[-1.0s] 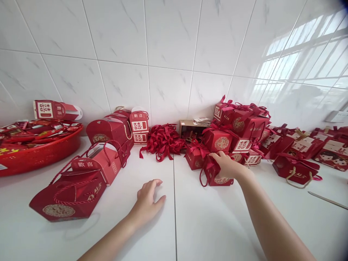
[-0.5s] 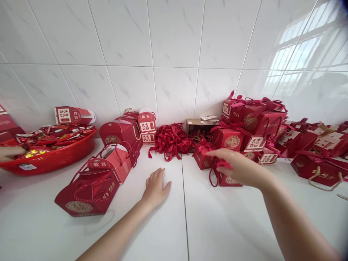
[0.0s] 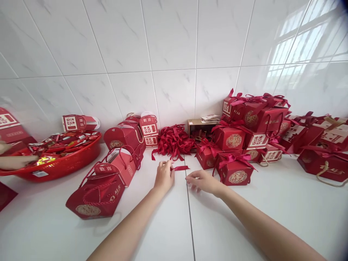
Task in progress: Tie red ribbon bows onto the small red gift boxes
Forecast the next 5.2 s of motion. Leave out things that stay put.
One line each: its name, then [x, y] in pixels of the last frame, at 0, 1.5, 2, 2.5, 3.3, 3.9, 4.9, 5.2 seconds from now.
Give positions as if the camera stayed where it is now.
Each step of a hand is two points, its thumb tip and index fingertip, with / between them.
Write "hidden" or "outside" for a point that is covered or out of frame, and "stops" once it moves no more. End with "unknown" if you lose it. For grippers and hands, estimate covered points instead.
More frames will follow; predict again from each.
small red gift box with rounded flaps: [121, 138] [121, 138] [124, 136] [163, 135] [189, 193] stops
red satin ribbon: [180, 168] hidden hidden hidden [241, 222] [240, 221] [240, 222] [229, 228]
left hand: [174, 170]/[176, 165] [167, 155]/[166, 152] [131, 133]/[104, 129] [162, 142]/[149, 115] [183, 181]/[189, 178] [187, 182]/[191, 183] [191, 175]/[190, 179] [191, 164]/[192, 165]

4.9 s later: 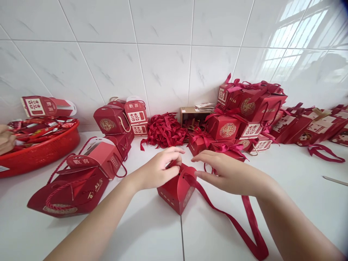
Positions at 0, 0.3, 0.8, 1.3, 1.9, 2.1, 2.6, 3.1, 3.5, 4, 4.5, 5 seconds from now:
small red gift box with rounded flaps: [178, 188] [178, 189] [180, 187] [184, 187] [187, 190] [188, 192] [193, 194] [193, 192] [193, 192] [195, 190] [188, 193] [187, 197]
red satin ribbon: [231, 217] [220, 226] [207, 169] [208, 199] [209, 202] [208, 203] [212, 206] [213, 206] [214, 205] [211, 190] [218, 209] [219, 198]
left hand: [181, 168]/[179, 173] [181, 156]/[182, 158] [183, 171]/[173, 174] [183, 164]/[178, 164] [179, 177]/[178, 161] [178, 179]/[177, 161] [183, 183]/[179, 173] [175, 187]/[177, 173] [178, 170]/[176, 173] [147, 161]/[143, 157] [186, 179]/[173, 176] [171, 174]/[164, 183]
right hand: [197, 174]/[190, 165] [186, 165]/[184, 171] [270, 135]/[263, 150] [186, 155]/[189, 164] [183, 169]/[189, 176] [185, 169]/[187, 176] [180, 171]/[189, 180] [179, 171]/[180, 168] [178, 165]/[181, 175] [205, 158]/[210, 164] [198, 183]/[205, 181] [205, 178]/[214, 186]

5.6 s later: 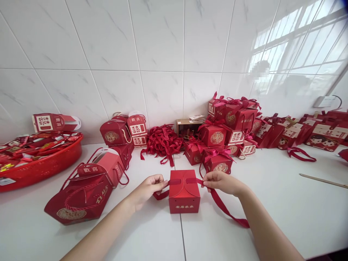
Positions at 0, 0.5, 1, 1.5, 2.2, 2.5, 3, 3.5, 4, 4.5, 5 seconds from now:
red satin ribbon: [212, 191] [198, 183] [193, 183] [190, 188] [196, 174] [197, 169] [193, 152] [191, 148] [192, 148] [178, 134] [164, 152]
left hand: [171, 181]/[159, 188] [158, 193]/[147, 201] [136, 207]/[135, 212] [153, 225]/[163, 212] [130, 165]/[129, 166] [140, 146]/[145, 146] [161, 123]/[165, 120] [158, 113]/[161, 114] [155, 109]/[159, 110] [178, 134]/[167, 116] [160, 143]/[163, 129]
right hand: [203, 183]/[205, 190] [217, 187]/[215, 187] [215, 180]/[225, 188] [202, 208]/[196, 203] [219, 160]/[220, 161] [212, 144]/[214, 142] [198, 123]/[197, 126] [195, 117]/[195, 121] [198, 114]/[197, 117] [180, 132]/[174, 134] [178, 148]/[165, 151]

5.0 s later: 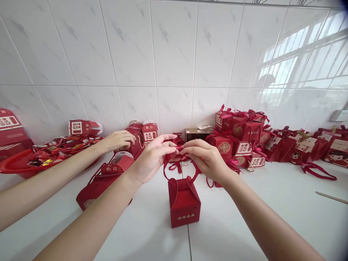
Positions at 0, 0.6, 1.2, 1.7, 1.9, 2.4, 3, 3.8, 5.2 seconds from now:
small red gift box with rounded flaps: [184, 204] [184, 204] [184, 202] [184, 198] [185, 197] [188, 197] [197, 198] [197, 194] [189, 199]
red satin ribbon: [178, 154] [180, 186] [182, 189] [184, 189] [185, 191] [186, 191] [205, 187] [190, 187] [188, 189]
left hand: [176, 147]/[178, 136] [129, 185]/[139, 172] [175, 187]/[171, 186] unknown
right hand: [190, 152]/[180, 154] [234, 173]/[233, 180] [192, 187]/[199, 191] [192, 184]/[206, 194] [196, 186]/[210, 193] [206, 191]/[210, 202] [210, 180]/[213, 188] [210, 207]/[219, 215] [187, 184]/[185, 191]

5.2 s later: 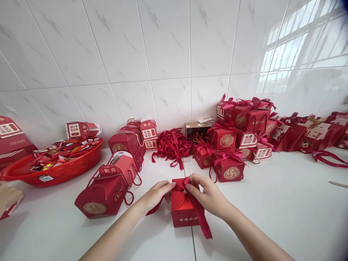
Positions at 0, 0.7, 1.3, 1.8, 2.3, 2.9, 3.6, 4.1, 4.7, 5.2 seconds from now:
red satin ribbon: [188, 188] [180, 184] [185, 184] [184, 185] [184, 187] [187, 184] [183, 187] [183, 191] [184, 193] [181, 195]
left hand: [176, 182]/[172, 193] [187, 162]/[191, 168] [181, 187]/[182, 191] [179, 189]/[180, 191] [177, 188]/[181, 189] [185, 186]/[185, 185] [179, 183]/[182, 185] [179, 185]/[183, 187] [179, 178]/[183, 182] [175, 180]/[178, 183]
right hand: [186, 184]/[184, 191] [184, 190]/[186, 198] [184, 181]/[188, 182] [185, 187]/[180, 182] [188, 187]/[184, 191] [187, 181]/[183, 190] [195, 207]/[208, 217] [190, 184]/[181, 191] [194, 190]/[177, 200] [192, 191]/[173, 198]

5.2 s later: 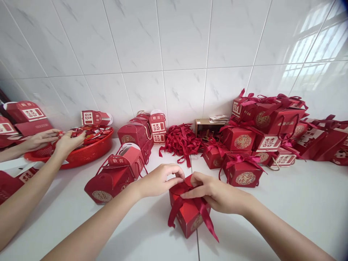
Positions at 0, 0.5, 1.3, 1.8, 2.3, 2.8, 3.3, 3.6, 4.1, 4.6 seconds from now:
red satin ribbon: [189, 196] [190, 196] [193, 196] [193, 196] [196, 193] [195, 190] [196, 194] [195, 195] stops
left hand: [183, 179]/[186, 183] [182, 182]/[184, 186] [187, 192]/[181, 197] [192, 186]/[178, 193] [194, 188]/[182, 195] [193, 186]/[191, 191] [196, 192]/[186, 200] [195, 194]/[190, 196] [195, 193]/[185, 194] [194, 194]/[183, 195]
right hand: [201, 193]/[179, 198] [200, 192]/[187, 206] [197, 194]/[188, 207] [200, 192]/[189, 206] [202, 185]/[204, 181] [202, 186]/[197, 180] [200, 183]/[210, 186] stops

